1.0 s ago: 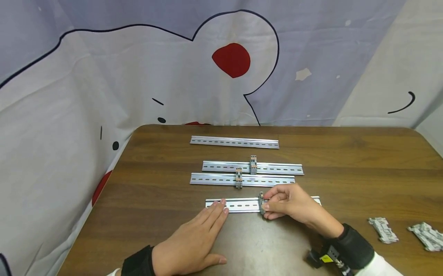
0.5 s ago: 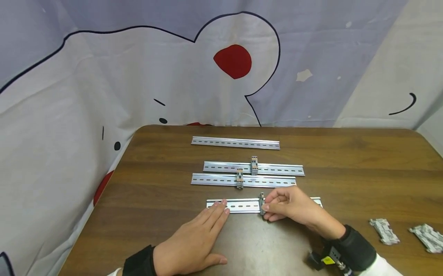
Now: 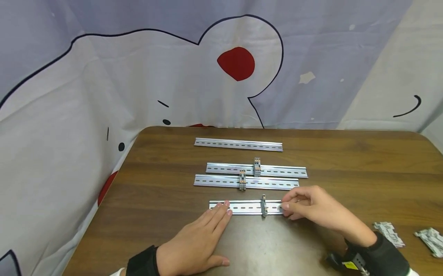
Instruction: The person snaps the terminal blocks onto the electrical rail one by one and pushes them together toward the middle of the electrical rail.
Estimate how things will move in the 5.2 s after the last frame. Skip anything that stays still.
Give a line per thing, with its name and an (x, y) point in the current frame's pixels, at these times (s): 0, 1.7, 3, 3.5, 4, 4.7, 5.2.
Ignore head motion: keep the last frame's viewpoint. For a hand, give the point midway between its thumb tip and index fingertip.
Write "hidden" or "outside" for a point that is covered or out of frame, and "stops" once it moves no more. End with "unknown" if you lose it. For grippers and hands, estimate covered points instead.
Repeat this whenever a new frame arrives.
gray terminal block: (388, 233) hidden (327, 206) (323, 206) (323, 206) (324, 205) (316, 206)

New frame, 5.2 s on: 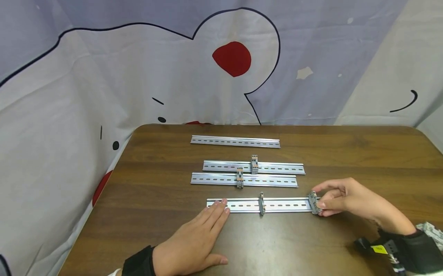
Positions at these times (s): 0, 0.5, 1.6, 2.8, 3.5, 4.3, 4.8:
gray terminal block: (314, 203) (304, 203) (273, 204) (265, 203) stops
right hand: (312, 197) (301, 197) (271, 197) (261, 198) (271, 196) (348, 202) unknown

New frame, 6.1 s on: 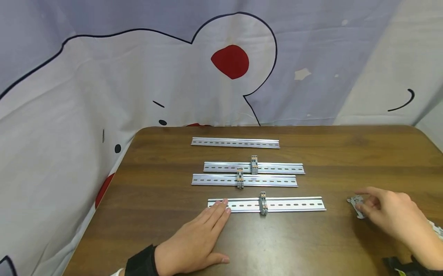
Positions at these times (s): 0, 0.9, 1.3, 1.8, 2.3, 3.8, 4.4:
gray terminal block: (358, 206) (327, 201) (324, 201) (323, 200) (322, 198) stops
right hand: (350, 199) (321, 193) (318, 192) stops

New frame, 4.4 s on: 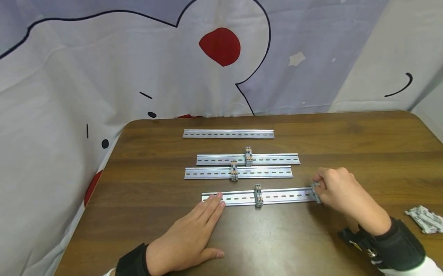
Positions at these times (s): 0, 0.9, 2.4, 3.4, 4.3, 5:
gray terminal block: (316, 192) (318, 193) (302, 194) (287, 195) (273, 196) (265, 196)
right hand: (312, 184) (316, 185) (299, 188) (285, 189) (272, 189) (264, 190)

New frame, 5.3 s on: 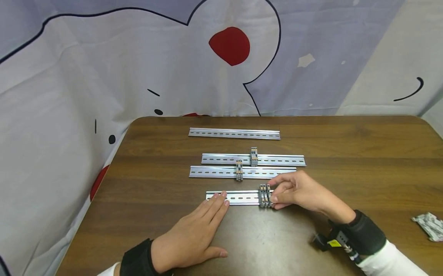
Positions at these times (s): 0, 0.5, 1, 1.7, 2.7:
slotted metal rail: (264, 198) (264, 198) (264, 198) (275, 189) (273, 190)
gray terminal block: (262, 196) (262, 196) (262, 196) (269, 187) (268, 188)
gray terminal block: (264, 196) (264, 196) (264, 196) (272, 187) (271, 188)
gray terminal block: (269, 196) (267, 196) (268, 197) (275, 187) (275, 188)
right hand: (267, 191) (265, 192) (293, 183) (320, 183) (288, 139)

